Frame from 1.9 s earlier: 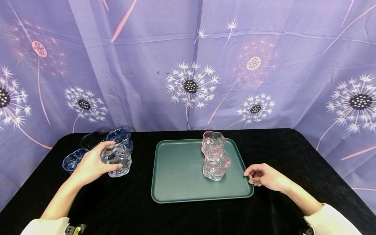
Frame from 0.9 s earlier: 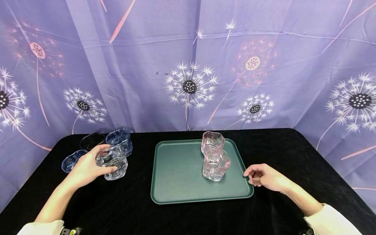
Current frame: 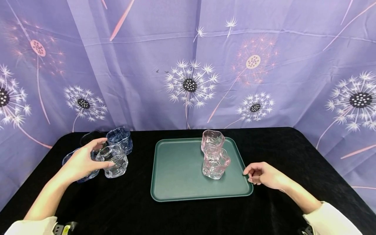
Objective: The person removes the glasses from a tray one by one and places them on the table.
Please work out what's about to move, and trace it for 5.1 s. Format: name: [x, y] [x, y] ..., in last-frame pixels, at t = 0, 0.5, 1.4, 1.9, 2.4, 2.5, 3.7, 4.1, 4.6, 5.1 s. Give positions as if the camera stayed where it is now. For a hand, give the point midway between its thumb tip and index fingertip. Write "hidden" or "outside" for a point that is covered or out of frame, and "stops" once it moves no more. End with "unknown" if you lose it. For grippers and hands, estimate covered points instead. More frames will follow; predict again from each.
left hand: [112, 150] [118, 146] [150, 142] [166, 142] [184, 142] [188, 142] [208, 137] [211, 134] [213, 136] [213, 137]

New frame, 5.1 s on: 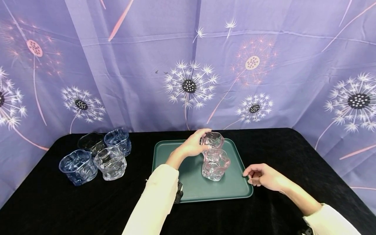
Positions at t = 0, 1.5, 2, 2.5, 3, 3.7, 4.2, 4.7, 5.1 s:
pink textured glass: [213, 143] [201, 146] [194, 148] [185, 151] [169, 156] [140, 168] [121, 178] [104, 187] [85, 190]
left hand: [212, 138] [203, 142] [195, 143] [186, 146] [168, 152] [139, 164] [121, 174] [102, 181] [82, 185]

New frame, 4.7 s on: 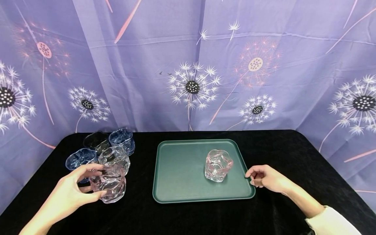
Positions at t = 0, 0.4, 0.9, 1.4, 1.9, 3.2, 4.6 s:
pink textured glass: [108, 185] [90, 188] [72, 192] [70, 191] stops
left hand: [107, 179] [88, 183] [70, 187] [65, 186] [62, 188] [89, 165] [163, 161]

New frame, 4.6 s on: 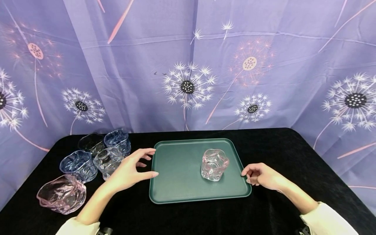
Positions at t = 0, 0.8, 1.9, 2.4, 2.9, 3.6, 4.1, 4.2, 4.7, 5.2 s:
pink textured glass: [214, 165] [214, 165] [216, 165] [215, 165] [215, 166] [204, 164] [185, 163] [182, 163] [161, 162] [144, 166]
left hand: [159, 161] [193, 163] [219, 160] [219, 159] [219, 160] [208, 158] [190, 157] [185, 157] [164, 157] [148, 161]

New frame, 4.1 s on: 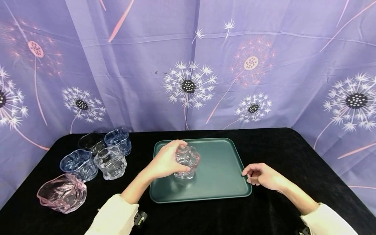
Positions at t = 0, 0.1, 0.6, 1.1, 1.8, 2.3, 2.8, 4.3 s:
pink textured glass: [186, 163] [183, 163] [161, 162] [145, 166] [126, 179] [111, 185] [101, 188] [101, 190]
left hand: [190, 156] [186, 156] [165, 157] [148, 161] [131, 173] [116, 180] [107, 182] [101, 174]

